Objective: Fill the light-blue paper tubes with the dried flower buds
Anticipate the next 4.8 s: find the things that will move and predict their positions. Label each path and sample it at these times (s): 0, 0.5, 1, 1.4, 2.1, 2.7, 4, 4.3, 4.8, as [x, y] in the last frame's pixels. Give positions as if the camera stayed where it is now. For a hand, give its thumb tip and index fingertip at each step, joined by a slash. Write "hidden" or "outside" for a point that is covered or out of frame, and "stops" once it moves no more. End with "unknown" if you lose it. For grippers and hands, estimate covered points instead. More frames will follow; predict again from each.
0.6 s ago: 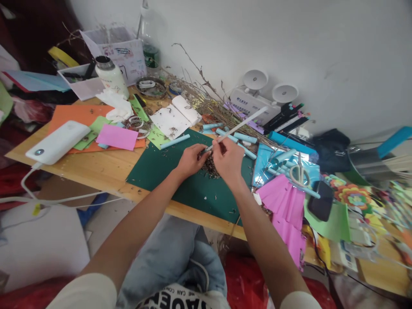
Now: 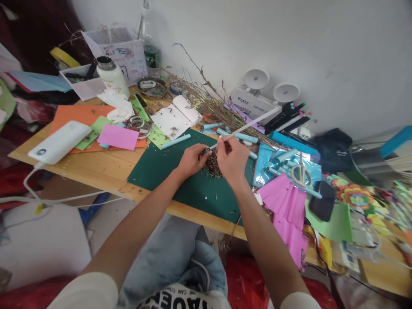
long translucent white stick: [245, 127] [235, 125] [254, 141] [239, 179] [244, 184] stops
short light-blue paper tube: [203, 152] [203, 151] [202, 151] [196, 145] [205, 157] [188, 153] [166, 133] stops
light-blue paper tube: [175, 141] [175, 141] [175, 141] [175, 141] [175, 141] [175, 141] [220, 157] [217, 165] [218, 165]
left hand: [210, 152]/[209, 152] [210, 152]/[209, 151] [209, 152]/[207, 150] [195, 132]/[199, 137] [209, 144]/[203, 152] [195, 147]/[192, 144] [204, 153]/[206, 139] [218, 168]/[218, 160] [202, 161]/[203, 160]
right hand: [217, 140]/[215, 144] [217, 141]/[215, 144] [236, 154]/[238, 166] [233, 189]/[235, 198] [208, 168]/[208, 158] [205, 170]/[204, 164] [223, 165]/[223, 159] [216, 169]/[215, 162] [215, 164]/[222, 162]

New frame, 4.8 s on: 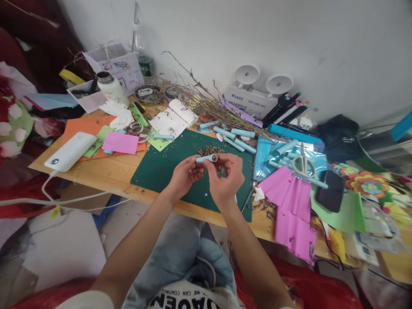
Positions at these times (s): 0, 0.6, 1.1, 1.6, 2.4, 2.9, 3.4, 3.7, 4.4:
light-blue paper tube: [207, 159] [210, 154] [211, 134] [214, 140] stops
long light-blue paper tube: [312, 180] [312, 180] [312, 180] [312, 180] [312, 180] [306, 179] [272, 163] [274, 162] [271, 167]
left hand: [198, 158]/[199, 158] [198, 157]/[203, 154] [200, 139]/[201, 136] [203, 140]/[205, 137] [204, 139]/[206, 139] [207, 140]/[209, 140] [207, 142]/[210, 142] stops
right hand: [207, 160]/[214, 158] [224, 153]/[225, 156] [241, 152]/[243, 149] [248, 150]/[246, 152] [260, 156]/[258, 150] [274, 157]/[274, 156] [244, 160]/[240, 151] [244, 159]/[239, 153] [249, 167]/[242, 159]

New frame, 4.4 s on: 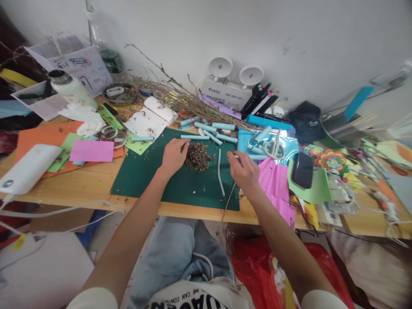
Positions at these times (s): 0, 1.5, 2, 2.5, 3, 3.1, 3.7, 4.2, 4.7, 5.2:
wide light-blue paper tube: hidden [253, 142] [195, 163] [174, 156] [182, 142] [181, 144] [187, 148] [188, 151] [184, 147] [183, 149]
left hand: [188, 143]/[191, 141] [187, 141]/[189, 138] [190, 167]/[195, 157] [173, 159]/[173, 153] [181, 146]/[183, 139] [181, 147]/[183, 142] [185, 151]/[187, 145] [186, 152]/[189, 147] [187, 155]/[182, 148] [185, 154]/[183, 149]
right hand: [232, 160]/[225, 153] [258, 136]/[260, 134] [193, 164]/[194, 158] [204, 160]/[202, 153] [199, 151]/[195, 153] [202, 150]/[199, 150] [203, 149]/[199, 152] [208, 145]/[209, 145] [203, 145]/[204, 144] [188, 141]/[183, 143]

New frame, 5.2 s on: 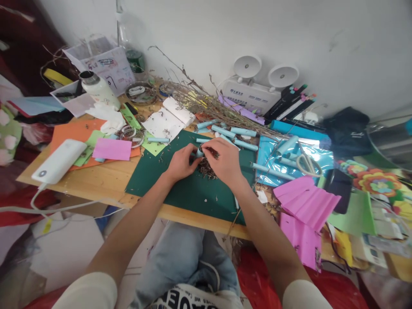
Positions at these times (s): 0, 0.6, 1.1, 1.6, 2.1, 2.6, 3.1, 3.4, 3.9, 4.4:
right hand: [205, 147]/[200, 149] [218, 154]/[215, 151] [207, 151]/[196, 147] [211, 147]/[199, 132] [212, 151]/[202, 146] [219, 158]/[213, 156] [224, 154]/[221, 154] [230, 148]/[222, 146] [206, 142]/[201, 144] [210, 145]/[200, 142]

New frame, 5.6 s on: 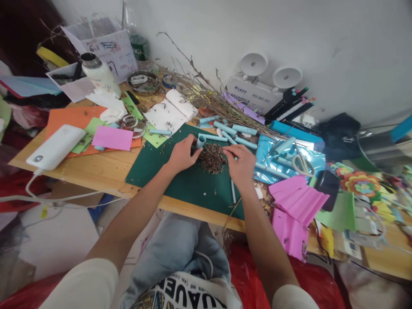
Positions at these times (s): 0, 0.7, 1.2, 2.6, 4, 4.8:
right hand: [226, 150]/[221, 150] [204, 137]/[201, 140] [204, 146]/[199, 144] [222, 139]/[219, 136] [216, 159]/[212, 159] [226, 143]/[221, 142]

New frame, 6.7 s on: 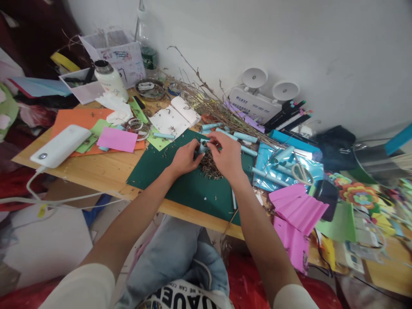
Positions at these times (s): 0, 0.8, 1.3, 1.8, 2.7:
long translucent white stick: [234, 197] [237, 176] [236, 115] [225, 127] [209, 136]
right hand: [210, 143]/[204, 140] [237, 183]/[235, 188] [218, 129]/[217, 132] [213, 131]/[213, 137] [208, 136]/[209, 141]

